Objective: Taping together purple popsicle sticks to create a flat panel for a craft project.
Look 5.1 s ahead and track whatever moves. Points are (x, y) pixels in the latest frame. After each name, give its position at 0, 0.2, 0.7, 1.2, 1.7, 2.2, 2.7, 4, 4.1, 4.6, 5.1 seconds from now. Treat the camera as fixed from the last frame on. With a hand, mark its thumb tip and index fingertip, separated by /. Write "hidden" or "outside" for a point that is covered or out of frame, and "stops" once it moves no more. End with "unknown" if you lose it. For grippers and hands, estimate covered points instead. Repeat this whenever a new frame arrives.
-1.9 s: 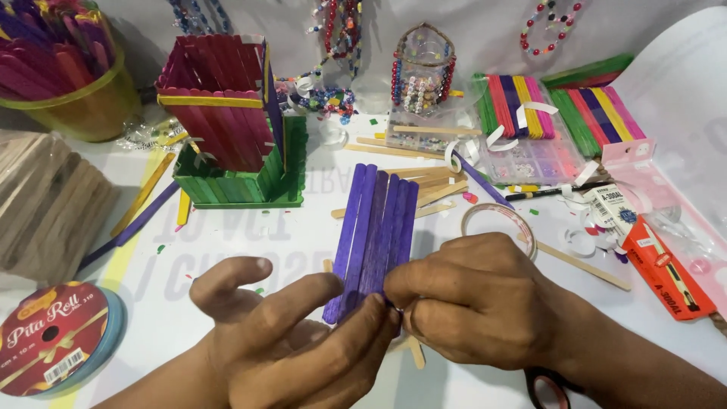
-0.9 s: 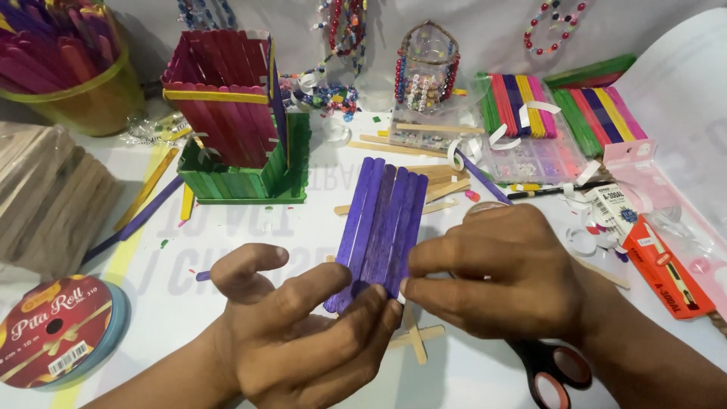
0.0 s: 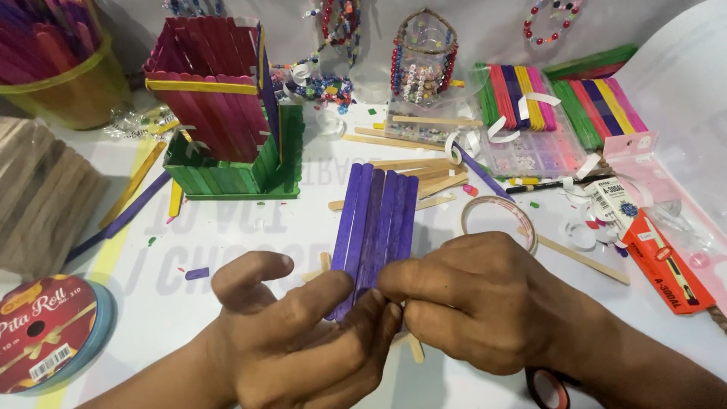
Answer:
purple popsicle stick panel: (373, 242) (376, 245) (384, 247) (376, 235) (377, 233) (376, 227) (384, 245) (372, 232) (373, 232) (372, 234) (363, 228)
left hand: (385, 307)/(381, 333) (388, 306)/(378, 336) (392, 303)/(373, 347) (388, 300)/(365, 342) (389, 296)/(363, 345) (383, 302)/(368, 330) (385, 338)/(375, 352) (387, 315)/(373, 338) (386, 315)/(373, 341) (384, 313)/(374, 337) (379, 308)/(376, 325)
right hand: (408, 300)/(414, 308) (402, 300)/(411, 304) (403, 285)/(448, 317) (410, 289)/(453, 302) (405, 286)/(419, 300) (417, 287)/(420, 279) (413, 305)/(403, 287) (420, 304)/(429, 301) (421, 304)/(413, 298) (416, 301)/(400, 294) (413, 309)/(405, 299)

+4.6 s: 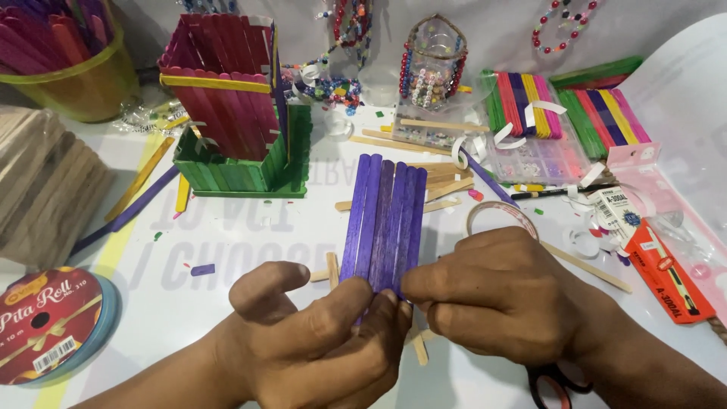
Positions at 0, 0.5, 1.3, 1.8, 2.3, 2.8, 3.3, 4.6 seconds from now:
purple popsicle stick panel: (383, 234) (375, 228) (377, 221) (376, 223) (394, 233) (382, 223) (388, 222) (395, 248)
left hand: (395, 312)/(383, 336) (390, 307)/(385, 325) (393, 305)/(383, 336) (384, 312)/(383, 329) (388, 307)/(385, 331) (398, 291)/(380, 320) (396, 308)/(381, 324) (409, 310)/(388, 350)
right hand: (425, 302)/(409, 294) (423, 310)/(414, 300) (427, 304)/(440, 304) (422, 307)/(413, 304) (419, 299)/(416, 297) (418, 279)/(453, 280) (428, 284)/(424, 276) (422, 312)/(420, 293)

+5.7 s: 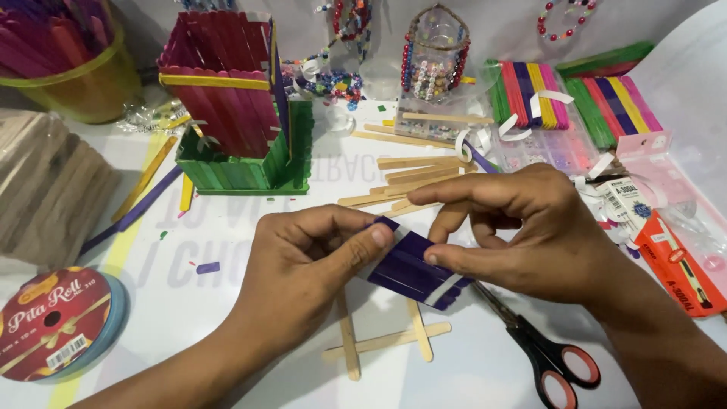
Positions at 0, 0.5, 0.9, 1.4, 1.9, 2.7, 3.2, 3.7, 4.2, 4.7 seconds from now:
purple popsicle stick panel: (411, 262) (424, 275) (427, 283) (415, 285) (405, 281) (396, 239) (407, 279) (428, 247) (413, 192) (401, 186)
white tape backing strip: (384, 250) (392, 260) (393, 268) (400, 276) (398, 286) (391, 283) (388, 297) (388, 289) (410, 283) (430, 278)
white tape backing strip: (443, 290) (468, 300) (464, 304) (452, 301) (449, 272) (443, 230) (461, 232) (478, 233) (457, 175) (451, 175)
left hand: (386, 239)/(388, 238) (390, 235)/(396, 241) (395, 246)/(395, 271) (398, 258)/(398, 281) (392, 249)/(382, 288) (371, 209)/(372, 241) (394, 270)/(393, 246) (388, 247)/(380, 221) (361, 213)/(349, 180) (352, 204)/(340, 167)
right hand: (431, 256)/(415, 197) (440, 257)/(417, 203) (427, 255)/(414, 228) (418, 255)/(432, 254) (403, 271)/(426, 269) (396, 315)/(411, 309) (402, 332)/(411, 314) (392, 335)/(406, 322) (383, 343)/(395, 340) (481, 300)/(478, 297)

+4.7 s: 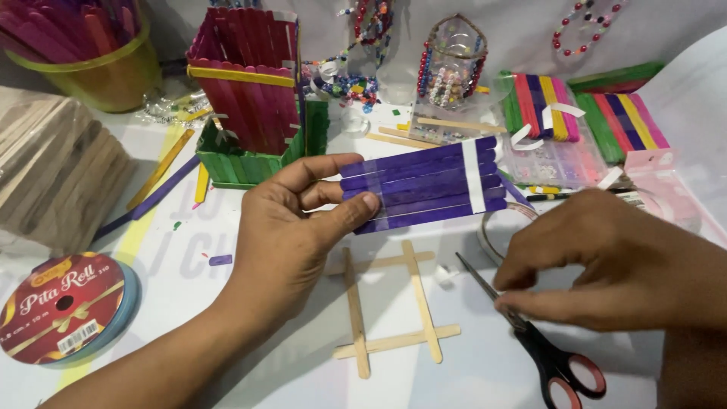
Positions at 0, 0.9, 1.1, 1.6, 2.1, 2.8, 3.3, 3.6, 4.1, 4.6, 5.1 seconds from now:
purple popsicle stick panel: (423, 185) (436, 203) (430, 245) (412, 259) (397, 244) (373, 251) (373, 252) (377, 253) (374, 259) (375, 252) (379, 260)
white tape backing strip: (473, 176) (485, 193) (475, 228) (427, 269) (420, 264) (427, 270) (431, 275) (435, 278) (436, 277) (437, 276) hidden
left hand: (374, 201)/(362, 164) (381, 217)/(382, 170) (377, 210)/(404, 214) (408, 260)/(411, 252) (376, 241)/(390, 238) (397, 254)/(395, 244) (400, 264)/(397, 249) (402, 268)/(400, 252) (411, 272)/(407, 257) (407, 272)/(407, 252) (412, 275)/(411, 256)
right hand: (499, 300)/(494, 298) (493, 182)/(499, 202) (484, 217)/(490, 232) (444, 260)/(452, 256) (431, 277)/(448, 268) (434, 288)/(437, 271) (441, 283)/(447, 277) (430, 276)/(478, 298) (439, 297)/(460, 303) (431, 279)/(481, 290) (447, 296)/(465, 303)

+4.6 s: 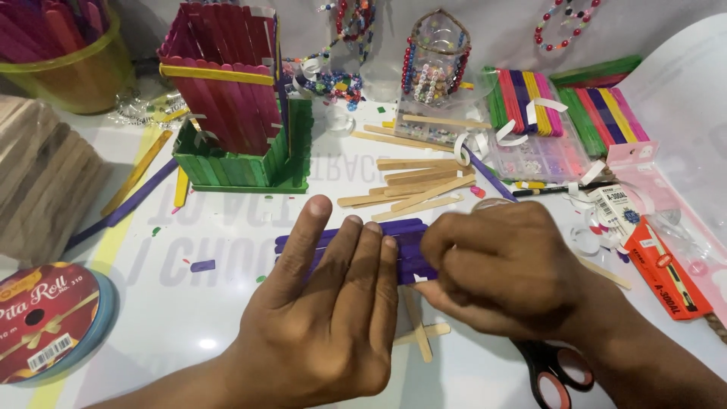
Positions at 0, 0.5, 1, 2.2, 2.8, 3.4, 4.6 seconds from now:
purple popsicle stick panel: (357, 254) (361, 262) (361, 263) (355, 255) (358, 259) (360, 260) (391, 251)
left hand: (389, 275)/(390, 254) (394, 277)/(394, 258) (390, 278)/(393, 257) (389, 274)/(389, 251) (391, 270)/(390, 252) (392, 279)/(394, 251) (378, 257)/(381, 243)
right hand: (414, 281)/(465, 290) (430, 298)/(449, 303) (425, 286)/(453, 304) (420, 278)/(436, 285) (425, 273)/(410, 275) (424, 279)/(460, 296) (430, 267)/(432, 265)

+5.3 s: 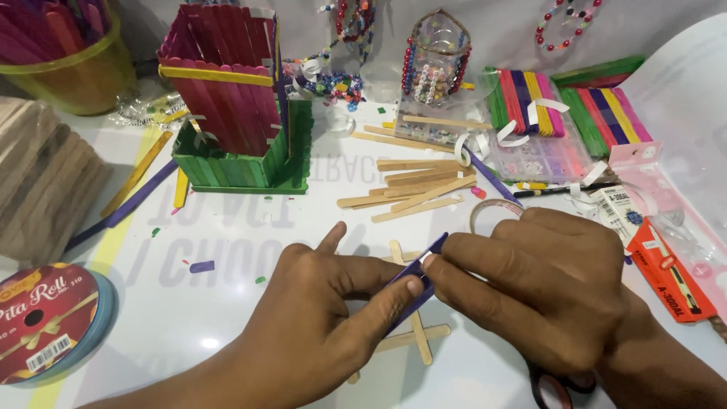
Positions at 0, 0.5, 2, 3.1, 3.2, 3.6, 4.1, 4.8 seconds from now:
purple popsicle stick panel: (409, 284) (399, 296) (378, 246) (374, 228) (378, 229) (392, 234) (411, 244) (404, 301)
white tape backing strip: (426, 258) (424, 253) (436, 240) (425, 157) stops
left hand: (415, 286)/(424, 299) (406, 268)/(403, 315) (387, 254)/(390, 241) (379, 237)/(381, 230) (383, 238)/(384, 237) (393, 251)/(402, 240) (382, 263)/(386, 240) (387, 287)/(412, 273)
right hand: (467, 297)/(433, 264) (444, 294)/(435, 264) (457, 270)/(475, 258) (481, 216)/(495, 215) (464, 231)/(466, 207) (422, 249)/(426, 243) (457, 254)/(430, 232) (430, 258)/(411, 250)

